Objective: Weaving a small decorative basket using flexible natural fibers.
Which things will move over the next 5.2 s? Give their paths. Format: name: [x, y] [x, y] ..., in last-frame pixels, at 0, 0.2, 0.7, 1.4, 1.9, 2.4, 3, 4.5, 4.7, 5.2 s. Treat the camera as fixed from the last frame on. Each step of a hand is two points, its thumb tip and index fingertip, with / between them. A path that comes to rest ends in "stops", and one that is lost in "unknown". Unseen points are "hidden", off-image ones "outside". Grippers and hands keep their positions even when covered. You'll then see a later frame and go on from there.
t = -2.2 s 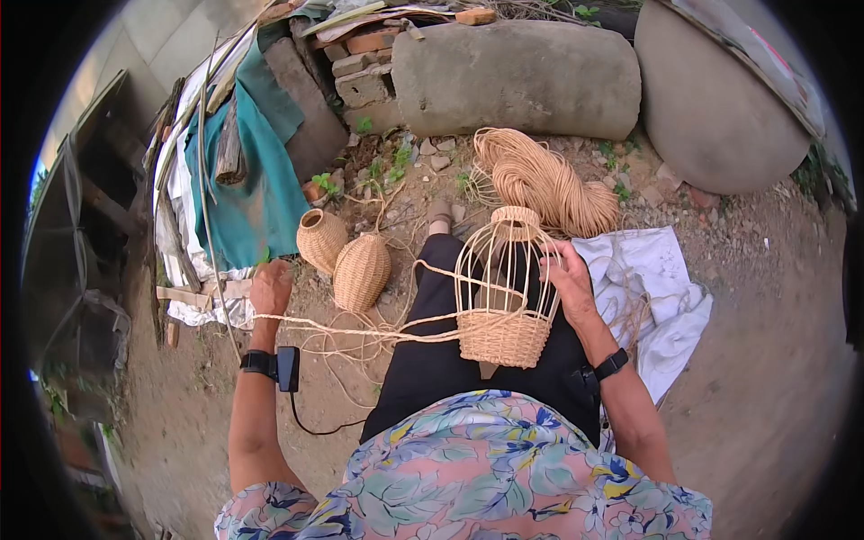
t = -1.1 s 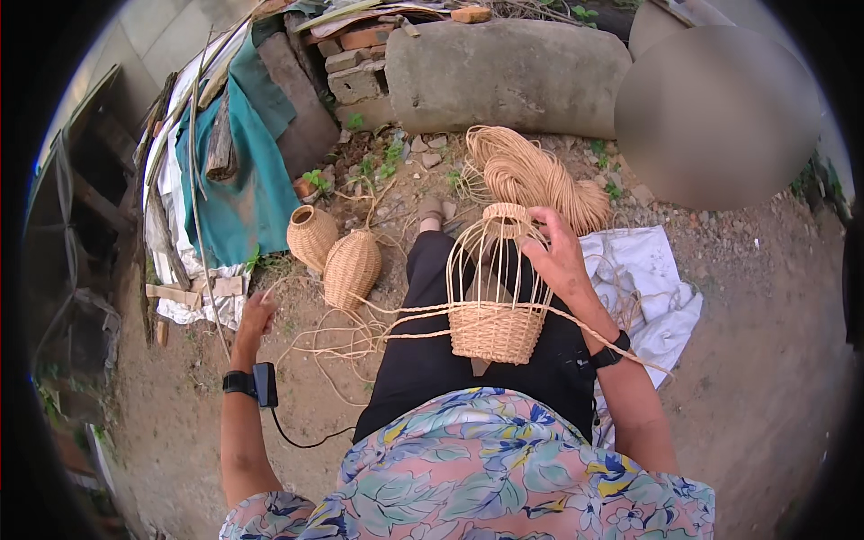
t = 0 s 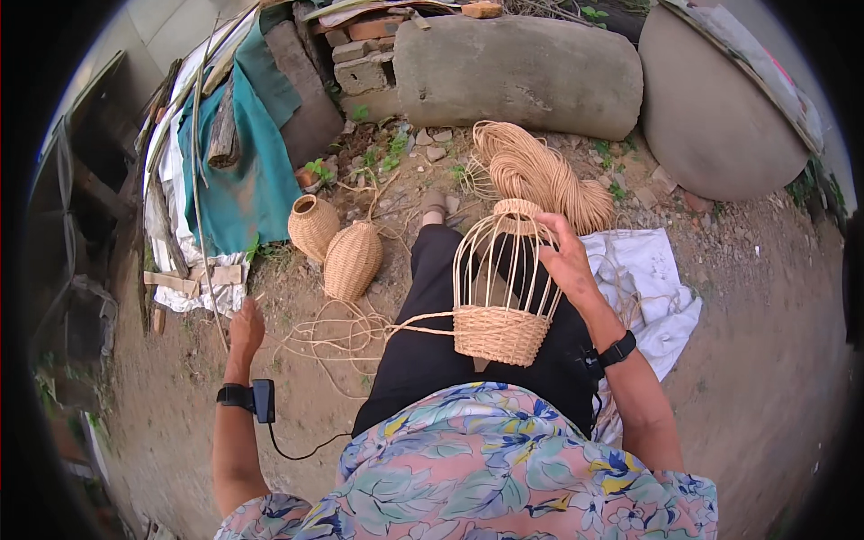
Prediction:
partly woven basket with open ribs: [506, 285] [492, 284] [491, 280] [498, 281] [495, 282] [495, 280] [508, 267] [495, 274] stops
long tan weaving strand: [354, 331] [335, 338] [418, 340] [431, 343] [430, 341] [428, 336] [453, 340] [448, 348] [445, 319] [383, 270]
left hand: [231, 325]/[228, 324] [284, 301]/[280, 298] [444, 292]/[449, 288] [447, 280]/[446, 257] [461, 286]/[457, 278] [450, 269]/[448, 264] [468, 274]/[484, 256] [469, 277]/[470, 255] [438, 274]/[435, 255] [309, 263]/[306, 243]
right hand: [525, 248]/[521, 215] [529, 249]/[525, 215] [531, 245]/[531, 216] [543, 248]/[543, 228] [539, 252]/[539, 231] [538, 254]/[539, 236] [567, 241]/[571, 225] [529, 255]/[528, 217] [528, 252]/[528, 215] [531, 248]/[529, 212]

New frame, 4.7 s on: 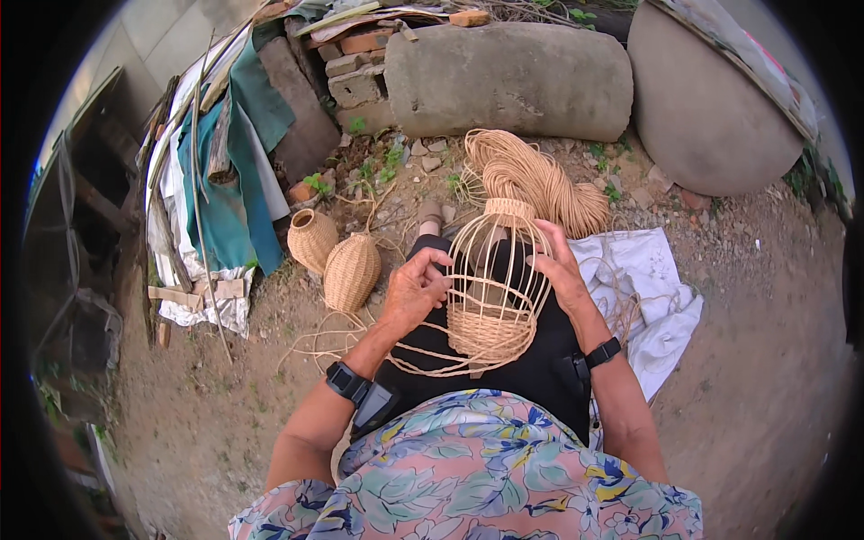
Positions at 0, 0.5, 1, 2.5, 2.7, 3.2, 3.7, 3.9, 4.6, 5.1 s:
long tan weaving strand: [452, 324] [398, 277] [404, 296] [355, 302] [365, 318] [439, 327] [425, 314] [421, 319] [392, 281] [401, 280]
left hand: [446, 281]/[444, 263] [329, 269]/[325, 251] [353, 283]/[346, 290] [188, 345]/[186, 336] [289, 306]/[288, 289] [457, 299]/[469, 281] [443, 300]/[441, 305] [443, 303]/[442, 306] [455, 271]/[459, 270] [448, 296]/[447, 285]
right hand: [533, 260]/[535, 225] [536, 256]/[536, 221] [533, 256]/[533, 221] [528, 248]/[528, 219] [545, 243]/[547, 225] [556, 314]/[544, 299] [527, 258]/[547, 228] [507, 254]/[527, 220] [531, 265]/[543, 230] [538, 261]/[545, 231]

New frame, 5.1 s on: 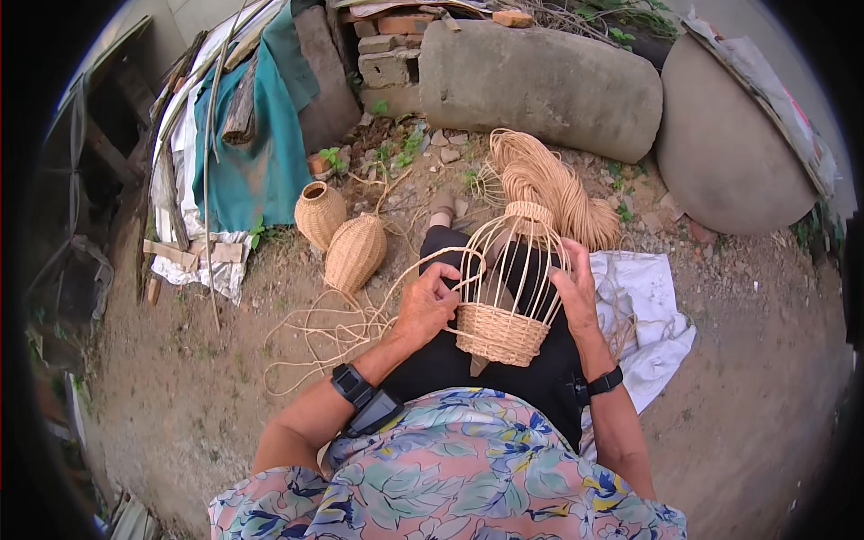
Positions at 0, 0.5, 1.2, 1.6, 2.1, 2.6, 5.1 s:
long tan weaving strand: [413, 267] [440, 274] [425, 244] [435, 242] [402, 249] [435, 244] [356, 306]
left hand: [459, 291]/[459, 279] [423, 286]/[420, 285] [493, 277]/[494, 268] [455, 284]/[461, 263] [388, 280]/[382, 288] [476, 279]/[480, 276] [243, 302]/[245, 304]
right hand: [552, 269]/[562, 240] [529, 254]/[541, 220] [553, 274]/[556, 238] [554, 268]/[555, 241] [552, 267]/[553, 246] [554, 270]/[553, 252] [547, 275]/[558, 246]

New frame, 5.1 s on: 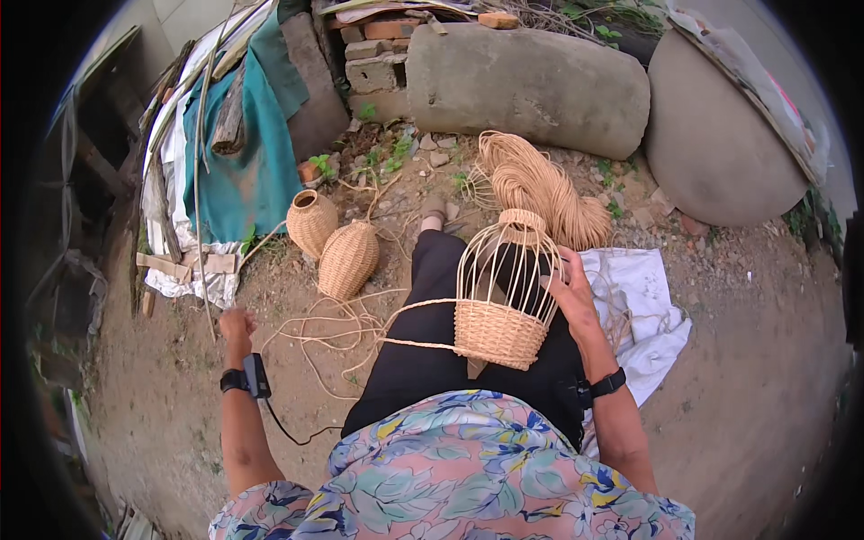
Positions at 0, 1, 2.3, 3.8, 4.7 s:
partly woven basket with open ribs: [508, 290] [513, 296] [509, 291] [503, 286] [588, 207]
long tan weaving strand: [354, 310] [393, 311] [412, 308] [319, 313] [481, 305]
left hand: [240, 308]/[242, 310] [489, 284]/[497, 261] [500, 292]/[510, 275] [185, 305]/[182, 310] [506, 287]/[505, 299]
right hand: [545, 276]/[555, 247] [551, 277]/[561, 244] [530, 278]/[561, 239] [529, 272]/[556, 240] [613, 224]/[665, 181]

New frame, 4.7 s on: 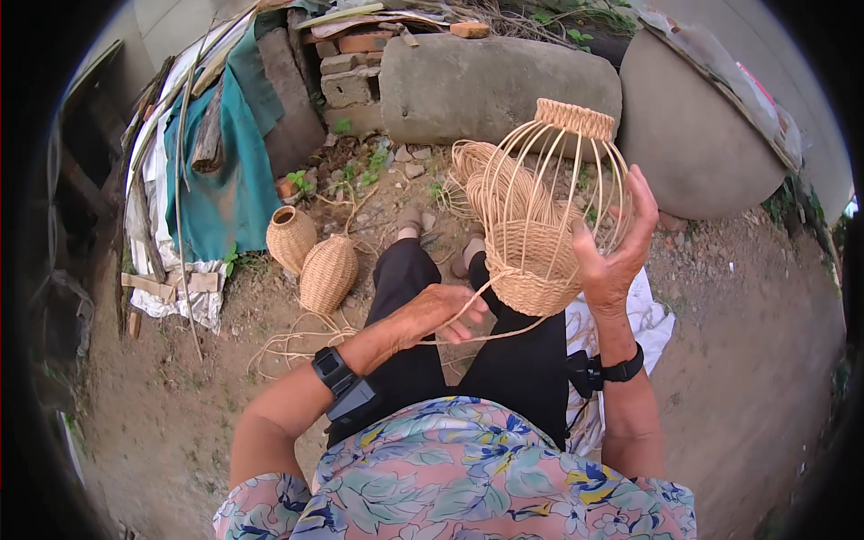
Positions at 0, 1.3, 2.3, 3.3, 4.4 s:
partly woven basket with open ribs: [553, 209] [486, 291] [479, 301] stops
long tan weaving strand: [456, 312] [408, 230] [404, 306] [405, 303] [396, 278]
left hand: [479, 293]/[480, 305] [479, 277]/[480, 272] [447, 309]/[450, 297] [439, 288]/[443, 268] [366, 275]/[369, 260]
right hand: [580, 224]/[629, 177] [522, 277]/[537, 249] [496, 271]/[511, 236] [510, 279]/[518, 249] [510, 281]/[517, 255]

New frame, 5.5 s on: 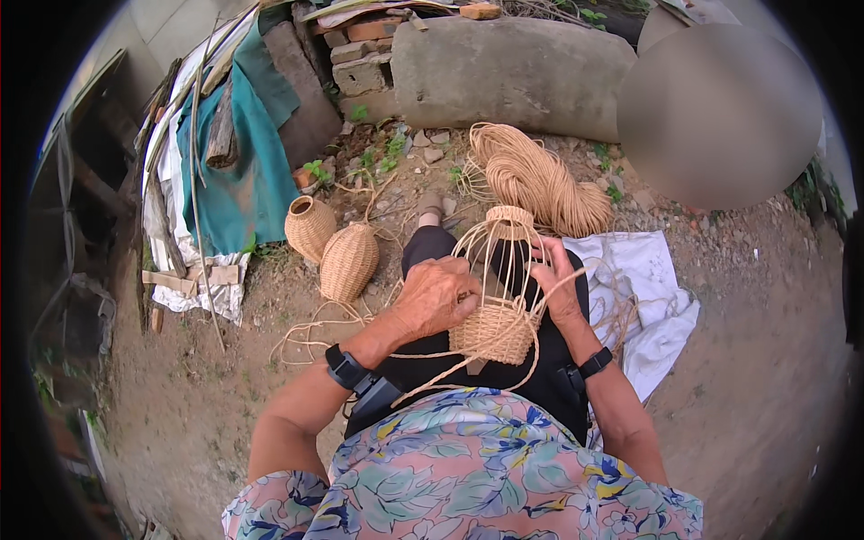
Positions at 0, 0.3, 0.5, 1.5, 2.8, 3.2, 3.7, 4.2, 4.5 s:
long tan weaving strand: [473, 354] [409, 274] [348, 307] [426, 350] [381, 324] [417, 299] [433, 239] [435, 219] [437, 268]
left hand: [469, 298]/[470, 292] [316, 255]/[312, 257] [208, 307]/[205, 307] [435, 356]/[433, 350] [457, 349]/[459, 338] [426, 299]/[436, 300] [475, 284]/[477, 271] [479, 295]/[475, 258] [422, 286]/[420, 283]
right hand: [531, 267]/[534, 243] [533, 268]/[537, 245] [530, 267]/[534, 246] [528, 266]/[527, 250] [542, 274]/[537, 261] [543, 275]/[537, 263] [525, 246]/[541, 222] [523, 263]/[529, 226] [527, 264]/[533, 231]

